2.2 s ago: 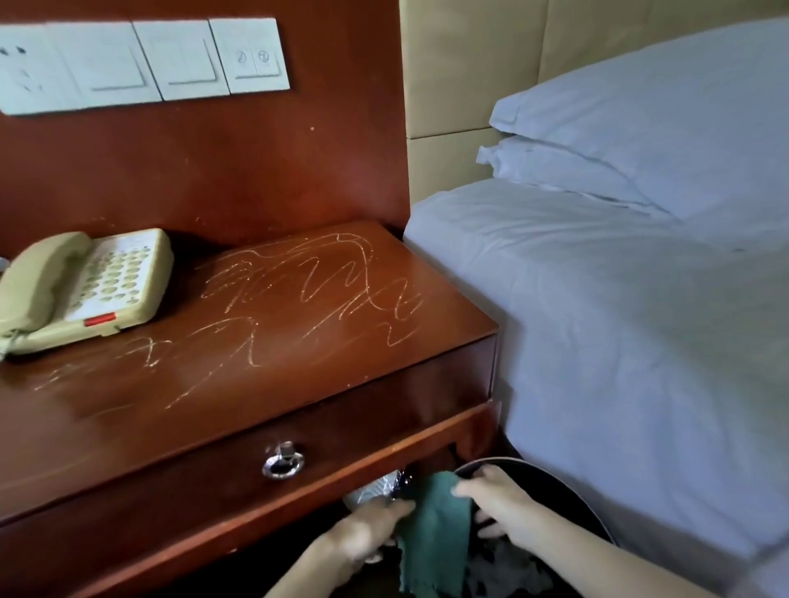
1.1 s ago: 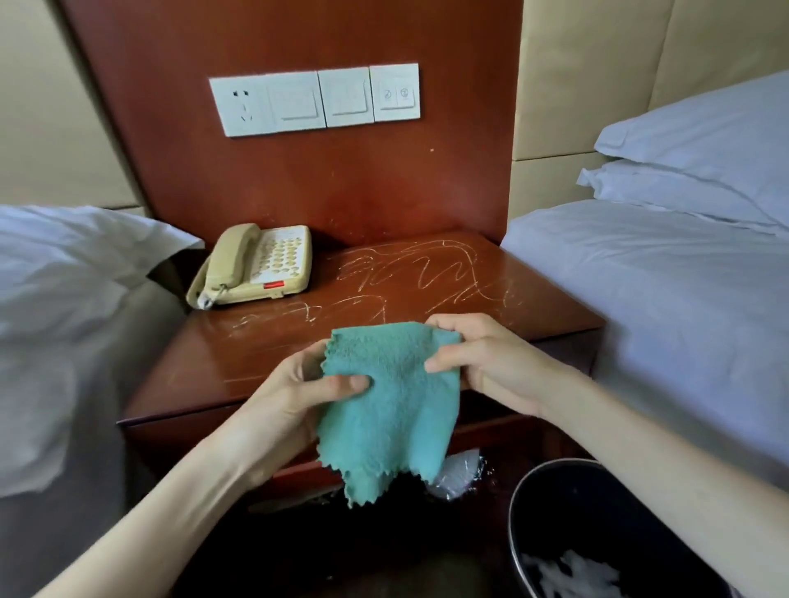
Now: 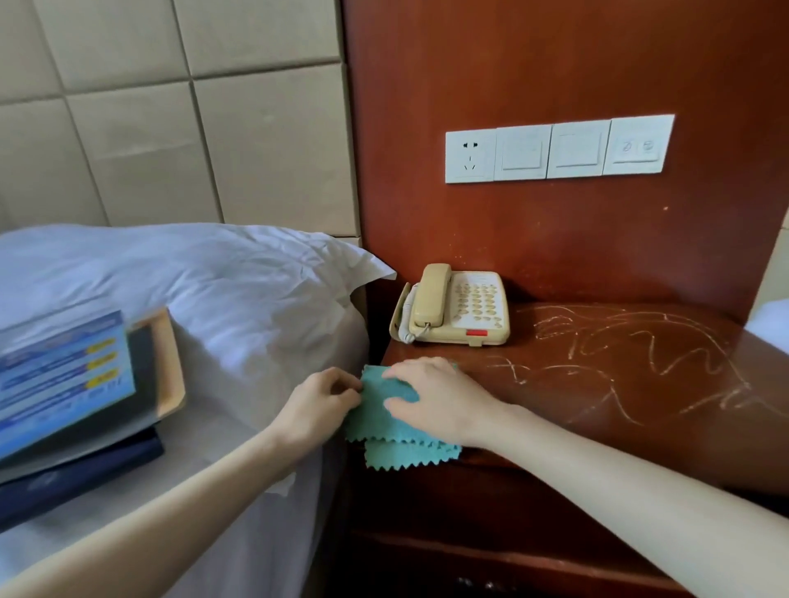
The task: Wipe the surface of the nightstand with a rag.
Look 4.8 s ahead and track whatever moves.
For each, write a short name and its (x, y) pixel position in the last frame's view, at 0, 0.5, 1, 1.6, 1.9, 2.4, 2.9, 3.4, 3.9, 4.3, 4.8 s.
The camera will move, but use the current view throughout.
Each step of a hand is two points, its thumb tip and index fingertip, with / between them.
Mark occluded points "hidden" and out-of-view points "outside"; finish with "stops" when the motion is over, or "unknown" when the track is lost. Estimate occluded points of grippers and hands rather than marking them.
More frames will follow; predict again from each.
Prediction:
teal cleaning rag: (397, 419) (416, 373) (441, 375) (460, 388) (487, 375) (479, 423) (538, 447) (523, 386) (591, 370) (613, 423) (621, 404)
left hand: (354, 397)/(364, 391) (351, 405)/(362, 396) (361, 414)/(375, 402) (380, 409)/(395, 386) (416, 401)/(422, 377) (403, 400)/(418, 378) (390, 407)/(411, 387) (463, 397)/(468, 369) (468, 397)/(469, 372) (525, 399)/(525, 376) (528, 400)/(527, 375)
right hand: (387, 395)/(381, 369) (388, 374)/(390, 347) (413, 372)/(415, 346) (434, 389)/(430, 358) (460, 372)/(458, 345) (447, 424)/(437, 382) (512, 476)/(497, 398) (487, 388)/(487, 355) (562, 370)/(556, 345) (589, 430)/(563, 384) (567, 398)/(551, 365)

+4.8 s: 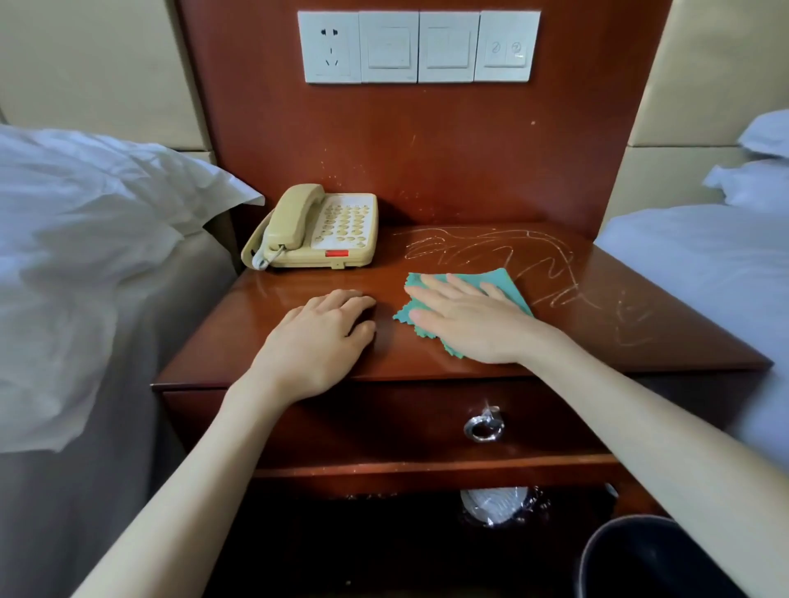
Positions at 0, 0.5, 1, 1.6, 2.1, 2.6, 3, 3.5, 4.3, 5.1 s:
teal cleaning rag: (464, 309) (557, 320) (565, 351) (633, 334) (663, 346) (587, 349) (705, 346) (602, 313) (596, 287) (573, 271)
left hand: (372, 314)/(378, 290) (372, 317)/(377, 296) (429, 317)/(432, 301) (470, 331)/(461, 300) (471, 332)/(461, 301) (470, 334)/(463, 303) (469, 333)/(462, 302) (472, 335)/(463, 302) (471, 330)/(461, 299) (456, 317)/(451, 294)
right hand: (411, 308)/(405, 279) (505, 314)/(499, 282) (514, 343)/(492, 299) (575, 314)/(559, 282) (630, 327)/(617, 315) (548, 337)/(548, 325) (683, 326)/(666, 319) (567, 305)/(553, 275) (566, 285)/(557, 258) (539, 271)/(533, 249)

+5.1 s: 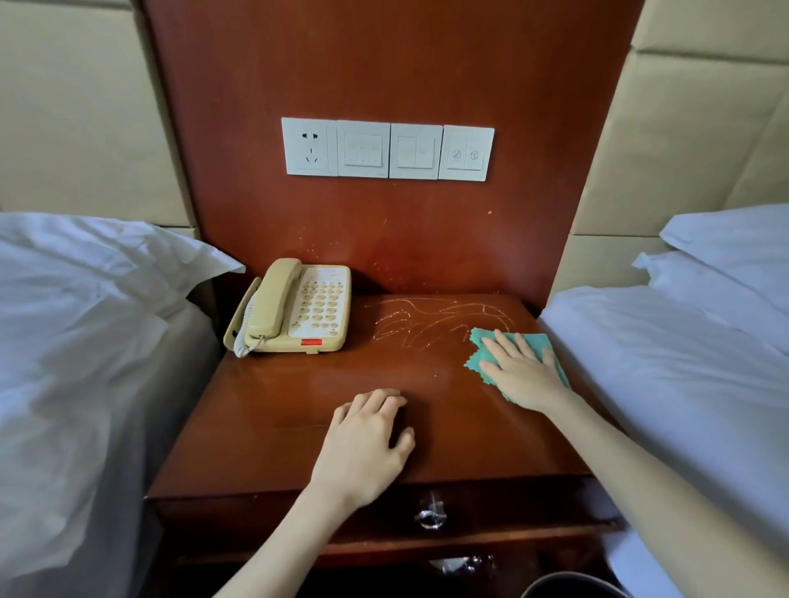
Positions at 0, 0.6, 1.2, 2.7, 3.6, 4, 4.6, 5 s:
teal cleaning rag: (515, 360) (497, 383) (435, 354) (409, 346) (436, 310) (418, 332) (412, 310) (439, 341)
left hand: (411, 423)/(409, 394) (383, 417)/(394, 392) (348, 389)/(357, 366) (348, 382)/(354, 362) stops
right hand: (487, 360)/(485, 334) (469, 384)/(468, 350) (411, 359)/(401, 333) (387, 352)/(374, 329) (413, 307)/(415, 291) (393, 335)/(386, 313) (389, 311)/(386, 294) (416, 347)/(406, 323)

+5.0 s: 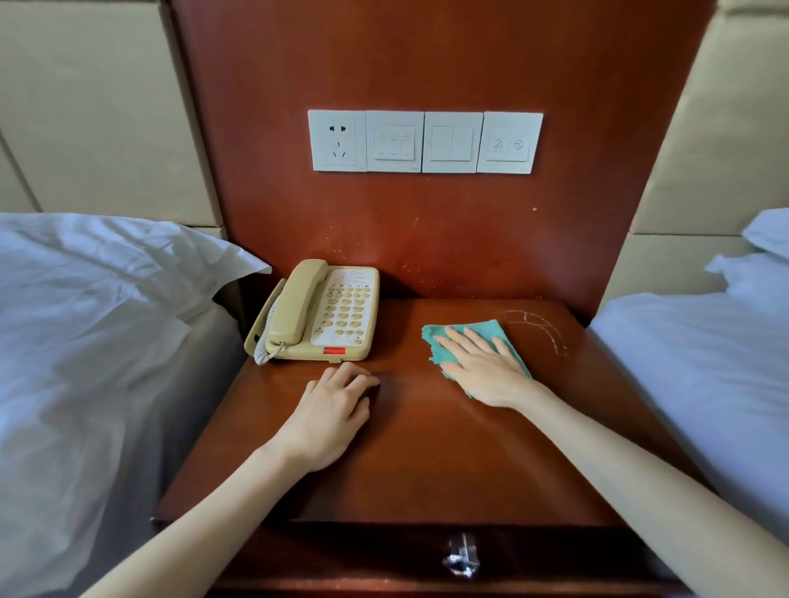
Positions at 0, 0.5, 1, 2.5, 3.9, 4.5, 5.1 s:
teal cleaning rag: (473, 353) (479, 383) (460, 342) (627, 467) (558, 321) (475, 309) (525, 316)
left hand: (369, 394)/(381, 376) (367, 393)/(380, 374) (366, 394)/(380, 375) (365, 398)/(377, 375) (457, 389)/(458, 364) stops
right hand: (448, 359)/(438, 331) (453, 393)/(439, 359) (434, 345)/(428, 320) (580, 474)/(565, 419) (531, 318)/(534, 302) (456, 312)/(453, 295) (501, 317)/(495, 298)

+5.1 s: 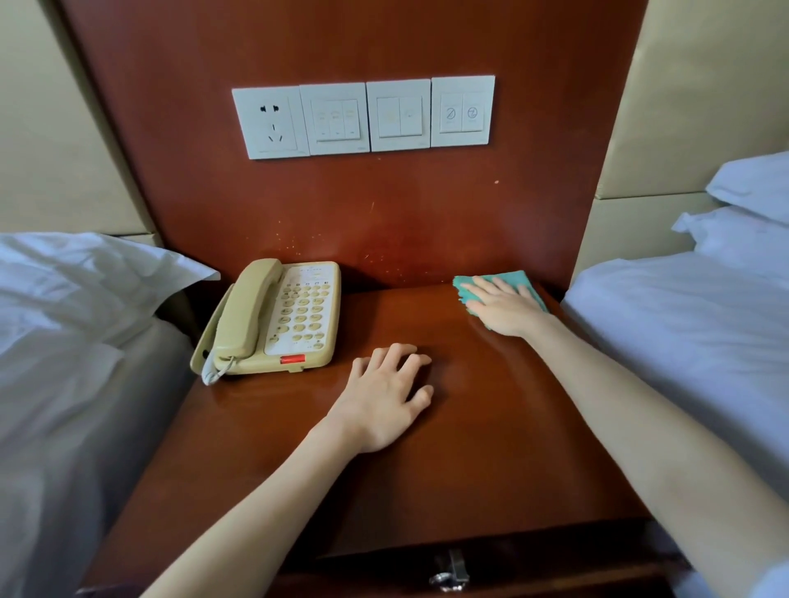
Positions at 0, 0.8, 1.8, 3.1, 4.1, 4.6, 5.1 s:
teal cleaning rag: (498, 296) (549, 335) (443, 396) (419, 479) (681, 467) outside outside
left hand: (431, 382)/(430, 358) (428, 384)/(430, 358) (219, 458)/(231, 422) (181, 477)/(200, 445) (415, 461)/(423, 430) stops
right hand: (473, 301)/(465, 281) (529, 343)/(518, 315) (408, 401)/(397, 364) (414, 525)/(398, 437) (686, 489)/(689, 448) outside outside

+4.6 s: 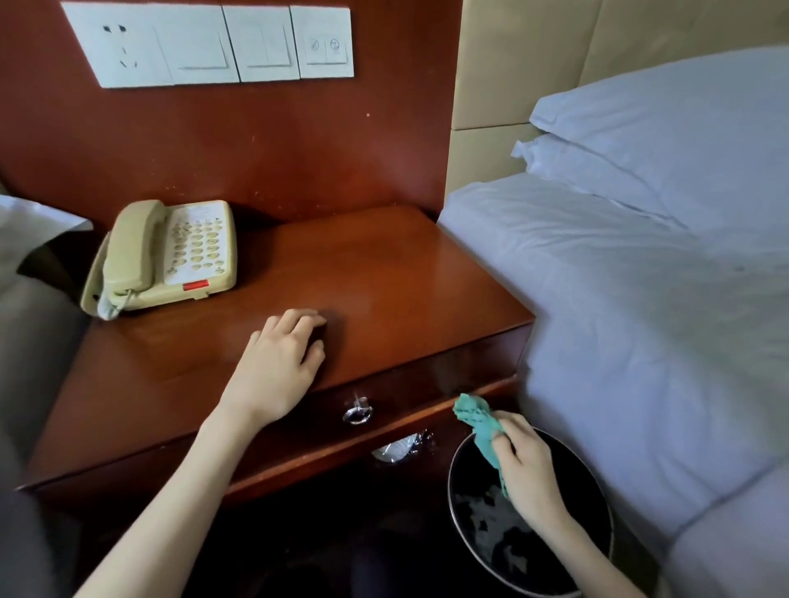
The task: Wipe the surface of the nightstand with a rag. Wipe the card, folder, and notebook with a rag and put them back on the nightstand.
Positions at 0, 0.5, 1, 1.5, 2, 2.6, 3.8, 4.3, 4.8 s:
teal cleaning rag: (483, 429) (449, 482) (448, 497) (434, 482) stops
blue printed card: outside outside outside outside outside outside outside (167, 303) (241, 343)
left hand: (318, 342)/(322, 322) (317, 342)/(322, 322) (317, 343)/(321, 323) (309, 343)/(319, 325) outside outside outside (87, 323)/(101, 300) (178, 356)/(187, 334)
right hand: (499, 434)/(483, 421) (427, 491)/(425, 485) (442, 484)/(433, 481) (397, 396)/(384, 398) (154, 353)/(137, 363) outside outside (190, 266)/(176, 266) (327, 313)/(318, 310)

